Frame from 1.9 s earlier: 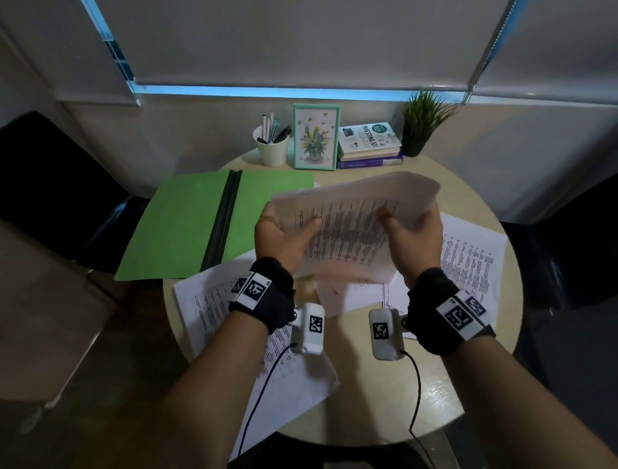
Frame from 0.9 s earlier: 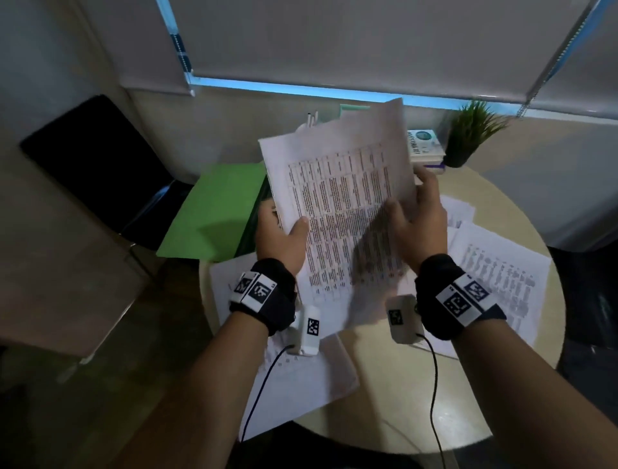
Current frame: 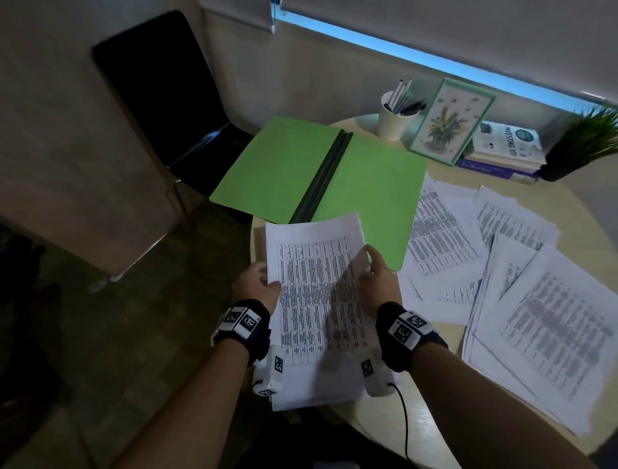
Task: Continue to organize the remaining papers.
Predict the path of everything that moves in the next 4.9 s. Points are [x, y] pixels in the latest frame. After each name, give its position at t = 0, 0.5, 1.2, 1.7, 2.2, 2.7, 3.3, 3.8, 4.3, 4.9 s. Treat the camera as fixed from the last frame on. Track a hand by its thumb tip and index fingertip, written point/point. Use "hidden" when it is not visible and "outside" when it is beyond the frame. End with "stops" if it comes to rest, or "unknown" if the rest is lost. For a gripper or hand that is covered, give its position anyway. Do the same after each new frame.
sheaf of printed papers: [546, 329] [546, 329] [546, 329] [523, 325] [512, 324] [539, 255] [510, 218] [484, 211] [339, 296] [317, 307]
left hand: [276, 284]/[272, 269] [276, 279]/[272, 257] [357, 250]/[335, 223] [483, 306]/[453, 282] [522, 312]/[498, 295] [506, 261]/[504, 252] [481, 203]/[469, 203] [427, 206]/[425, 206] [296, 271]/[294, 261] [269, 280]/[263, 266]
right hand: [374, 277]/[367, 246] [349, 268]/[353, 267] [431, 267]/[435, 257] [559, 337]/[590, 352] [543, 351]/[565, 328] [614, 271]/[608, 262] [609, 214]/outside [567, 210]/[574, 201] [390, 248]/[388, 235] [359, 260]/[369, 249]

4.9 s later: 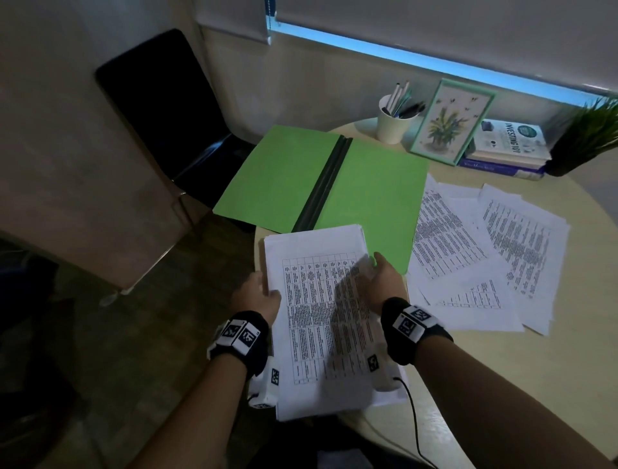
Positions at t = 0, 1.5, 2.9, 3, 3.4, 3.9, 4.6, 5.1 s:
loose printed sheets: [454, 251] [454, 251] [454, 251] [456, 245] [461, 272] [476, 310] [473, 322] [480, 330]
few printed sheets: [523, 247] [523, 247] [523, 247] [523, 247] [559, 280] [544, 308] [579, 302] outside
left hand: [274, 292]/[268, 278] [343, 238]/[325, 230] [433, 262]/[426, 229] [450, 275]/[441, 240] [479, 334]/[471, 285] [485, 295]/[453, 272] [460, 323]/[414, 286] [459, 329]/[424, 298]
right hand: [363, 269]/[374, 257] [376, 259]/[375, 274] [491, 274]/[501, 267] [477, 292]/[482, 284] [547, 301]/[549, 316] [586, 303]/[585, 301] outside outside

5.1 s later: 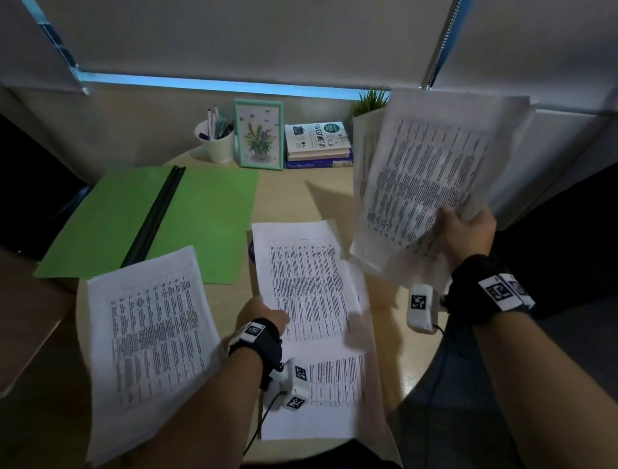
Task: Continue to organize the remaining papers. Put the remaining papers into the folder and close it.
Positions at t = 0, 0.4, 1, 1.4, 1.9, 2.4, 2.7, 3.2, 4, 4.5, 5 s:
thick stack of printed papers: [154, 343] [154, 343] [154, 343] [154, 343] [154, 343] [154, 343] [154, 343] [154, 343] [156, 347] [164, 352] [211, 282]
loose printed sheets: [311, 309] [300, 310] [322, 301] [321, 212] [284, 181] [293, 224] [299, 215] [201, 274] hidden hidden hidden
few printed sheets: [430, 184] [391, 246] hidden hidden hidden hidden hidden hidden hidden hidden hidden
left hand: [283, 316]/[257, 297] [271, 315]/[257, 302] [316, 314]/[284, 304] [292, 248]/[280, 237] [258, 207]/[243, 198] [258, 212]/[234, 195] [258, 215]/[256, 208] [137, 244]/[123, 226] [115, 317]/[87, 315] [121, 327]/[103, 318] [175, 254]/[163, 241]
right hand: [448, 206]/[452, 205] [420, 251]/[426, 246] [352, 316]/[352, 304] [339, 244]/[346, 245] [325, 197]/[328, 184] [327, 210]/[342, 189] [332, 207]/[331, 198] [231, 221]/[234, 199] [178, 305]/[204, 297] [193, 310]/[208, 305] [249, 254]/[256, 248]

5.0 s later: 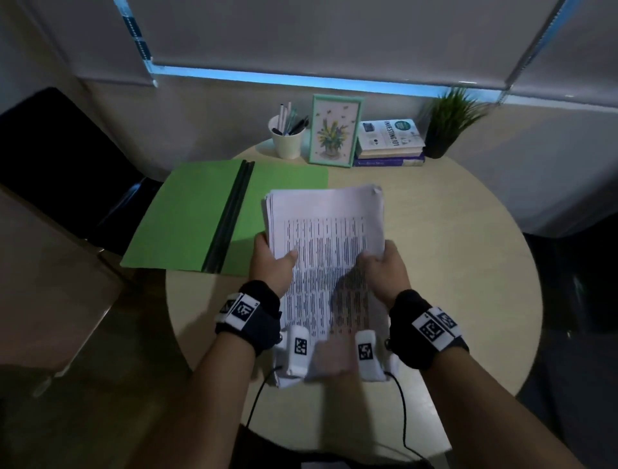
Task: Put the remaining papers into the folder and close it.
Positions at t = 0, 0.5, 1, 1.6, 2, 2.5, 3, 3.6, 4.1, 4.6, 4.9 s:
green folder: [229, 217] [229, 217] [229, 217] [229, 217] [229, 217] [281, 250] [309, 269] [306, 269] [306, 268] [306, 272] [305, 266]
thick stack of printed papers: [326, 278] [467, 229] [474, 231] [416, 260] [388, 272] [419, 247] [408, 267] [360, 276] stops
left hand: [291, 249]/[274, 235] [394, 219]/[386, 209] [407, 228]/[392, 218] [381, 237]/[351, 235] [296, 260]/[295, 244] [346, 332]/[341, 326] [269, 327]/[276, 309] [230, 277]/[221, 259] [252, 275]/[201, 251] [231, 270]/[189, 261] [248, 236]/[232, 233]
right hand: [364, 253]/[368, 247] [482, 243]/[486, 223] [489, 256]/[492, 237] [450, 267]/[440, 241] [424, 284]/[414, 258] [455, 259]/[447, 234] [444, 275]/[435, 249] [394, 285]/[390, 271] [402, 274]/[424, 282] [416, 275]/[420, 289] [421, 264]/[418, 288]

